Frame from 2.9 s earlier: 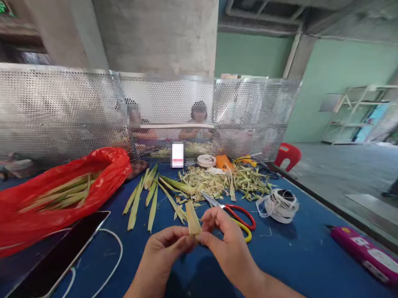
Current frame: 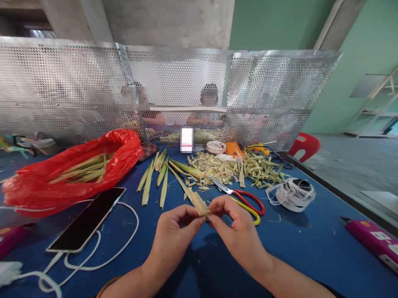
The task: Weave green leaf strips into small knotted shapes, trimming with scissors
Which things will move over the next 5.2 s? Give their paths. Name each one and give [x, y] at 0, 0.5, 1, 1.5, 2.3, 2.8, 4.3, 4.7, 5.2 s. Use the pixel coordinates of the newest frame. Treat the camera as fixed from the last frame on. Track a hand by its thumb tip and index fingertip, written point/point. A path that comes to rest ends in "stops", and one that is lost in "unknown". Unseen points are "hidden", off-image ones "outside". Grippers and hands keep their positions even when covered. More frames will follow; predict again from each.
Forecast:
left hand: [208, 218]/[206, 219] [204, 214]/[204, 219] [206, 215]/[205, 217] [204, 212]/[203, 219] [206, 215]/[205, 216] [204, 211]/[203, 214] [205, 215]/[201, 214] [207, 216]/[203, 217] [204, 213]/[200, 217]

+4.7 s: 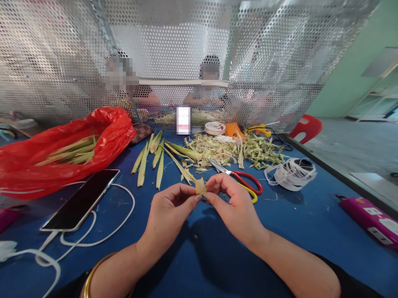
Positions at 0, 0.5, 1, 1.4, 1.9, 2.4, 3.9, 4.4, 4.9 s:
woven green leaf strip: [200, 189] [196, 188] [200, 190] [198, 189] [198, 189] [201, 190] [203, 196] [200, 188] [217, 178]
left hand: [203, 196]/[199, 198] [199, 193]/[195, 197] [202, 195]/[199, 195] [201, 194]/[199, 197] [198, 194]/[197, 195] [200, 194]/[200, 192] [202, 193]/[201, 200] [198, 185]/[198, 189] [215, 175]/[213, 180]
right hand: [207, 193]/[207, 189] [206, 195]/[201, 197] [205, 193]/[208, 187] [204, 194]/[206, 189] [204, 194]/[205, 198] [201, 194]/[204, 199] [203, 195]/[201, 193] [198, 187]/[199, 180] [210, 183]/[213, 185]

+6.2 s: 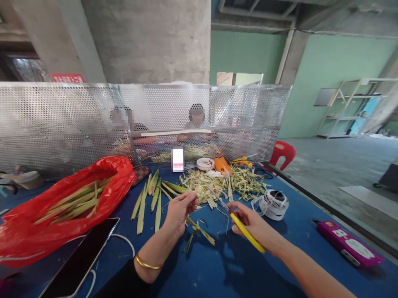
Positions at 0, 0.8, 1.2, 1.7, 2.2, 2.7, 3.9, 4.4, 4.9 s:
woven green leaf strip: [195, 226] [197, 225] [198, 225] [197, 225] [195, 229] [200, 227] [202, 230] [198, 229] [201, 238]
red and yellow scissors: [237, 220] [226, 222] [226, 221] [226, 217] [227, 224] [233, 222] stops
left hand: [197, 193]/[196, 194] [204, 199]/[202, 204] [204, 198]/[201, 201] [202, 196]/[200, 199] [197, 199]/[195, 202] [201, 217]/[199, 218] [201, 232]/[202, 229] [199, 228]/[200, 224] [202, 235]/[206, 233]
right hand: [232, 228]/[226, 209] [221, 232]/[217, 217] [221, 229]/[218, 223] [221, 224]/[220, 217] [225, 224]/[222, 219] [199, 219]/[201, 223] [208, 232]/[211, 235] [205, 236]/[205, 241] [205, 237]/[207, 240]

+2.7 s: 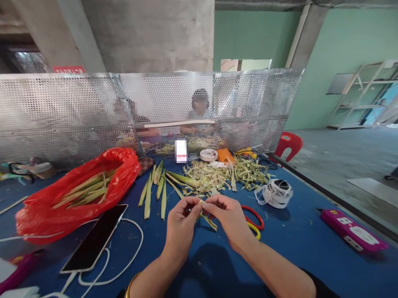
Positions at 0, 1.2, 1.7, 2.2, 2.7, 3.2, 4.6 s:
woven green leaf strip: [203, 212] [205, 215] [202, 214] [204, 222] [207, 224] [206, 222] [210, 223]
left hand: [203, 203]/[202, 204] [204, 216]/[205, 215] [202, 213]/[203, 209] [205, 219]/[209, 218] [210, 221]/[213, 220] [207, 219]/[211, 223] [205, 221]/[207, 218]
right hand: [202, 204]/[204, 208] [211, 216]/[213, 219] [208, 220]/[208, 224] [208, 221]/[210, 224] [209, 222]/[212, 225] [207, 218]/[210, 221] [210, 218]/[210, 215]

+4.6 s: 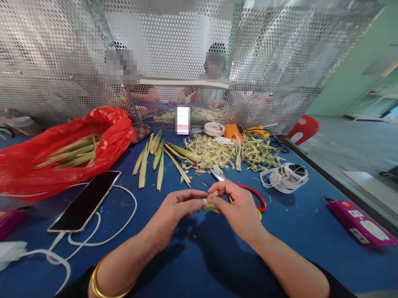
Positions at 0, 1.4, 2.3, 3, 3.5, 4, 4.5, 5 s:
woven green leaf strip: [210, 204] [202, 205] [201, 205] [203, 202] [196, 197] [197, 200] stops
left hand: [205, 202]/[207, 197] [207, 202]/[202, 202] [206, 197]/[207, 207] [204, 198]/[205, 208] [200, 191]/[201, 203] [201, 195]/[202, 206] stops
right hand: [211, 198]/[210, 195] [208, 198]/[206, 198] [207, 197]/[204, 192] [213, 200]/[210, 203] [236, 184]/[238, 174] [277, 182]/[268, 179] [302, 158]/[297, 164] [290, 167]/[302, 160]

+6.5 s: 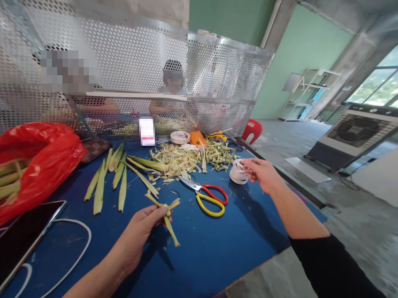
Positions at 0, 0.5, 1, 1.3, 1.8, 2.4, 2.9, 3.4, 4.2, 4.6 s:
woven green leaf strip: [166, 213] [167, 213] [167, 212] [166, 211] [168, 213] [176, 206] [201, 202] [192, 187] [182, 185] [172, 187]
spool wrapped in white ribbon: [240, 171] [241, 170] [240, 170] [240, 170] [240, 169] [236, 173] [226, 182] [229, 176] [233, 176] [235, 173]
left hand: [170, 206]/[172, 217] [170, 207]/[171, 218] [170, 207]/[171, 218] [170, 206]/[172, 216] [170, 207]/[172, 217] [179, 199]/[183, 205] [202, 196]/[205, 200] [193, 180]/[196, 184] [181, 183]/[183, 183] [170, 185]/[174, 186]
right hand: [242, 161]/[242, 165] [246, 156]/[248, 160] [247, 159]/[247, 161] [244, 158]/[247, 162] [250, 166]/[244, 158] [237, 171]/[237, 158] [232, 189]/[223, 163] [241, 180]/[222, 168] [230, 177]/[224, 160] [224, 188]/[221, 178]

